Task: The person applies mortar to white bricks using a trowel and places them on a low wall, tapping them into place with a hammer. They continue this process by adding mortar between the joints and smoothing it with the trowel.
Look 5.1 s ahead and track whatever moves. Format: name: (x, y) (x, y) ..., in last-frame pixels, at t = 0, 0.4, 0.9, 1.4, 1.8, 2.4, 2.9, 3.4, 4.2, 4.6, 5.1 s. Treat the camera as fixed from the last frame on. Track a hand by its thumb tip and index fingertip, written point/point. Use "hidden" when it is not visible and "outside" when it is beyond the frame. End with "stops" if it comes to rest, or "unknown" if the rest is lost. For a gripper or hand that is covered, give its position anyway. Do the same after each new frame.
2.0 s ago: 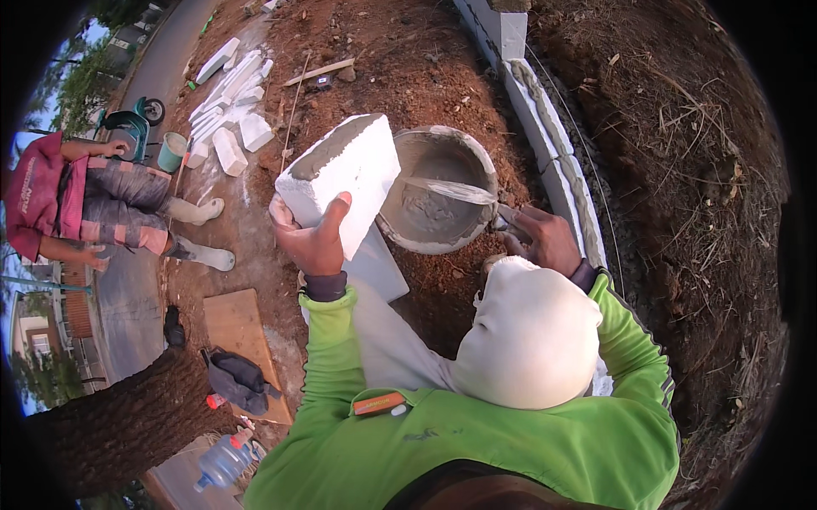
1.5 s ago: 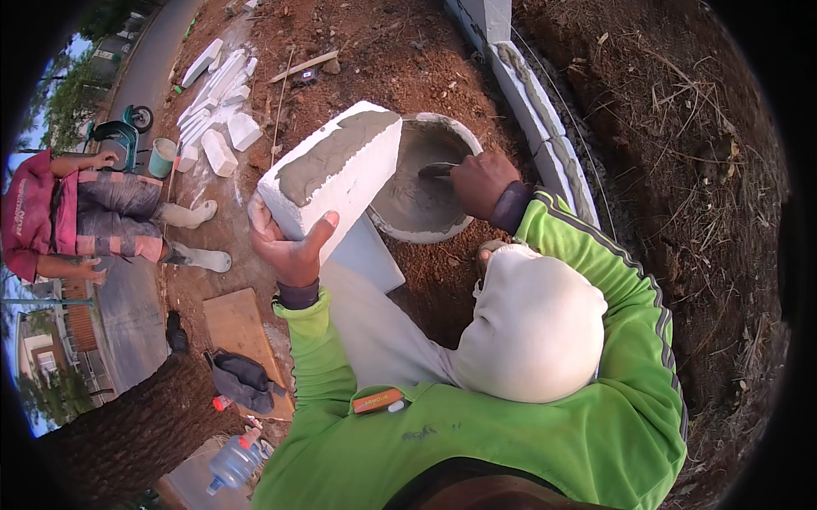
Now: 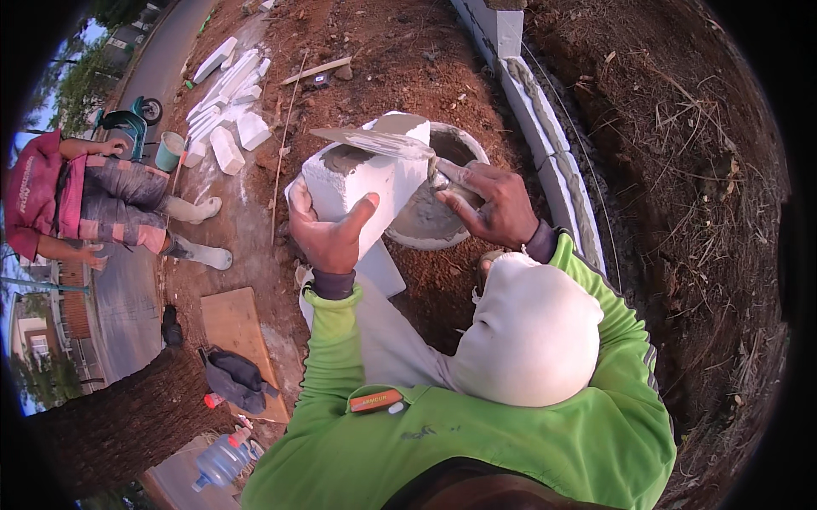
short white brick: (364, 178) (337, 169) (425, 102) (599, 24) (599, 53) (534, 62) (521, 55) stops
metal trowel with wooden handle: (406, 150) (467, 184) (450, 200) stops
left hand: (369, 194)/(327, 169) (319, 189)/(287, 171) (330, 125)/(345, 96) (443, 81)/(447, 71) (318, 183)/(321, 172) (294, 248)/(296, 242) (286, 264)/(288, 258) (291, 257)/(293, 250) (313, 230)/(314, 226) (326, 218)/(326, 214) (331, 215)/(329, 211)
right hand: (450, 201)/(440, 166) (497, 227)/(490, 202) (508, 99)/(489, 77) (676, 34)/(656, 32) (620, 35)/(639, 51) (527, 43)/(551, 46) (511, 32)/(535, 33) (507, 33)/(531, 38) (516, 32)/(539, 33) stops

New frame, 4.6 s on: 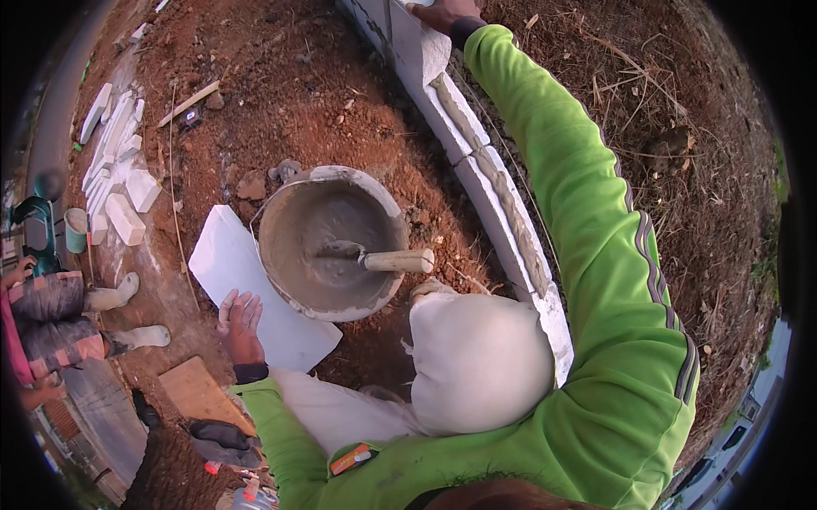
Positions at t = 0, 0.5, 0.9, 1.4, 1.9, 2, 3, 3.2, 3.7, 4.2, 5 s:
short white brick: (419, 41) (417, 37) (414, 35) (414, 35) (413, 35) (413, 32) (418, 31) (405, 33) (431, 37) (410, 25) (410, 25)
left hand: (236, 303)/(235, 292) (240, 294)/(237, 286) (236, 299)/(228, 292) (250, 296)/(234, 289) (270, 294)/(248, 285) (270, 294)/(248, 284) (277, 287)/(251, 277) (272, 295)/(249, 284) (277, 288)/(255, 276) (278, 287)/(261, 277) (256, 230)/(255, 228)
right hand: (409, 9)/(441, 6) (409, 9)/(436, 8) (409, 10)/(426, 0) (409, 12)/(425, 0) (406, 12)/outside (406, 10)/outside (409, 5)/outside (405, 7)/outside (435, 4)/outside (333, 96)/(338, 82) (300, 106)/(309, 110)

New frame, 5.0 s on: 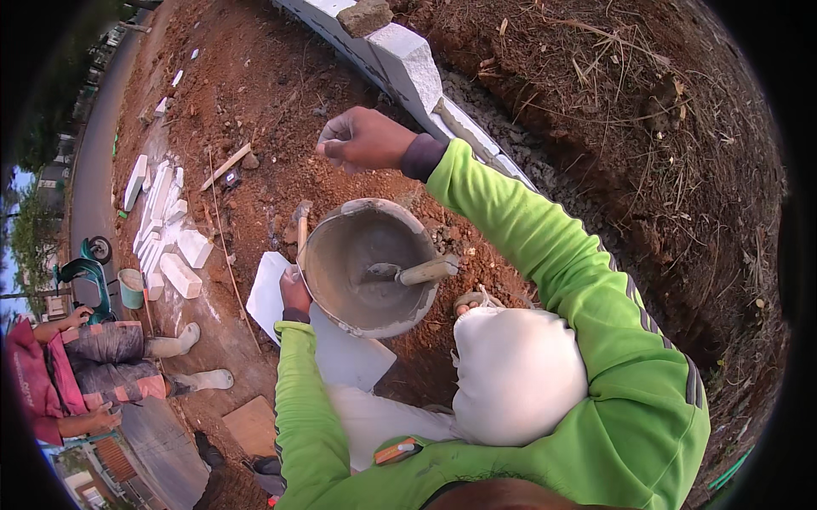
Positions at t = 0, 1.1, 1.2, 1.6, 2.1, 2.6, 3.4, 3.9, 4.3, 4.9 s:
claw hammer with wooden handle: (303, 236) (410, 10) (413, 19) (397, 15) (402, 18) (406, 12) (426, 34) stops
left hand: (300, 272)/(299, 270) (396, 47)/(382, 59) (395, 48)/(382, 59) (392, 51)/(378, 61) (395, 48)/(380, 59) (395, 45)/(376, 59) (382, 45)/(374, 56) stops
right hand: (311, 153)/(320, 156) (428, 24)/(431, 22) (427, 27)/(431, 26) (416, 27)/(419, 25) (417, 30)/(421, 29) (420, 23)/(418, 17) (443, 46)/(438, 36) (442, 47)/(442, 39) (441, 51)/(441, 44) (447, 53)/(441, 39)

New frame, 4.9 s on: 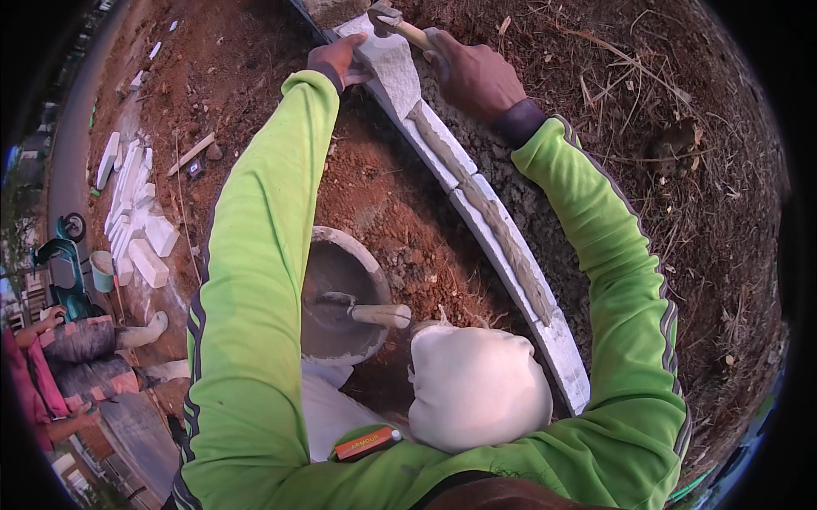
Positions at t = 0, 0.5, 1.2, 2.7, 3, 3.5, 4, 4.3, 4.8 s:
metal trowel with wooden handle: (352, 309) (352, 309) (352, 309) (352, 309) (352, 309) (352, 309) (352, 309) (332, 310) (358, 296)
claw hammer with wooden handle: (416, 36) (417, 44) (438, 51) (414, 21) (421, 41) (450, 48) (218, 368) (270, 371) (288, 323)
left hand: (366, 34)/(358, 43) (365, 35)/(359, 44) (366, 36)/(358, 46) (364, 37)/(359, 47) (367, 37)/(363, 47) (304, 58)/(310, 75) (199, 342)/(210, 304) (247, 345)/(249, 346) (273, 305)/(263, 315)
right hand: (437, 59)/(432, 41) (437, 62)/(432, 43) (457, 75)/(462, 62) (424, 38)/(429, 27) (432, 55)/(438, 46) (444, 71)/(460, 70) (242, 371)/(237, 340) (342, 325)/(345, 301) (372, 317)/(372, 293)

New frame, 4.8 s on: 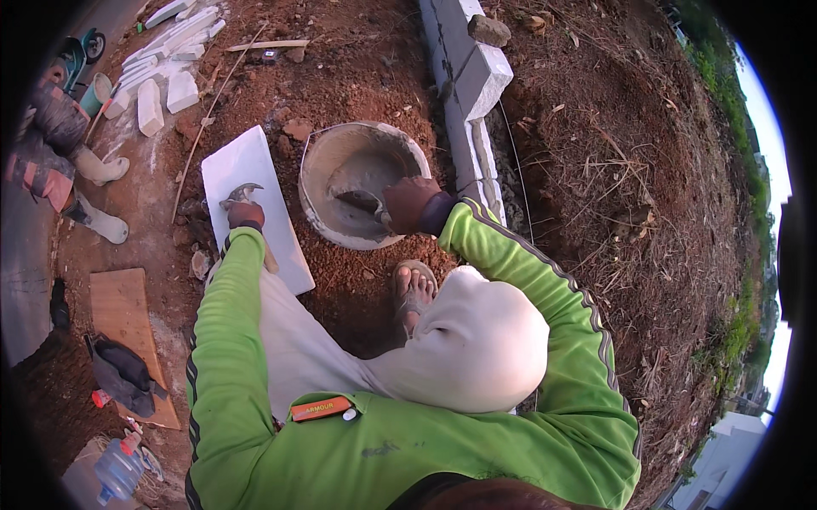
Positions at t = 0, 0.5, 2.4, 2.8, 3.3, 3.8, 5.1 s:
long white brick: (255, 210) (255, 210) (255, 210) (255, 210) (255, 210) (252, 224) (206, 212)
metal trowel with wooden handle: (374, 207) (396, 189) (473, 185) (471, 185) (468, 175) (451, 203) hidden
claw hammer with wooden handle: (253, 227) (245, 229) (243, 228) (301, 278) (346, 300) stops
left hand: (249, 202)/(231, 208) (239, 205)/(214, 208) (250, 222)/(220, 225) (308, 273)/(283, 274) (224, 221)/(211, 227) (213, 207)/(221, 210) (230, 261)/(175, 246)
right hand: (388, 220)/(394, 205) (437, 216)/(434, 189) (466, 249)/(465, 248) (467, 241)/(465, 241) (469, 230)/(467, 237) (454, 258)/(456, 260) (433, 172)/(432, 159)

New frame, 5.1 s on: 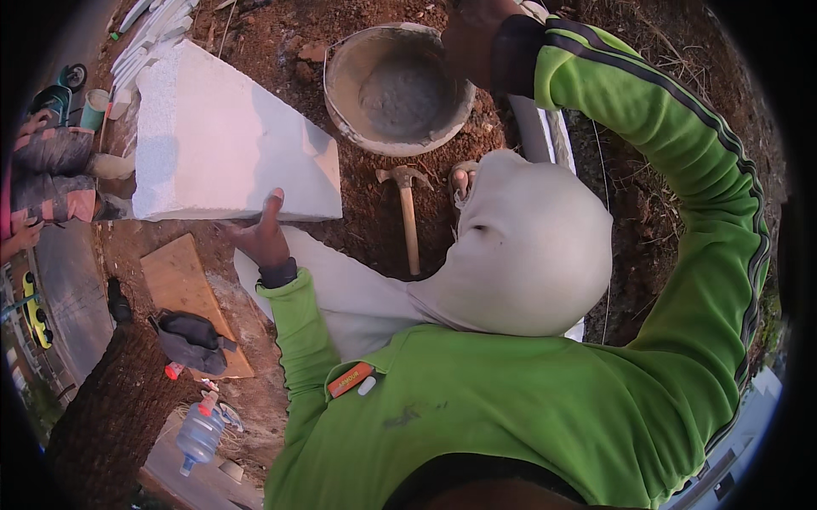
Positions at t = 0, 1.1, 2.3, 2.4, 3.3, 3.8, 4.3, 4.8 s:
long white brick: (230, 147) (238, 124) (243, 122) (242, 118) (239, 123) (233, 112) (253, 101) (254, 97)
metal trowel with wooden handle: hidden (443, 109) (322, 61) (311, 28) (426, 112) (465, 80) outside outside
left hand: (275, 190)/(216, 191) (301, 176)/(241, 171) (301, 167)/(242, 168) (300, 168)/(243, 167) (297, 165)/(235, 161) (299, 168)/(237, 164) (310, 166)/(247, 162) (312, 164)/(243, 165)
right hand: (488, 63)/(484, 50) (470, 101)/(495, 112) (378, 68)/(351, 39) (368, 59)/(346, 27) (455, 105)/(466, 96) (512, 78)/(513, 102) (368, 41)/(363, 6) (386, 29)/outside

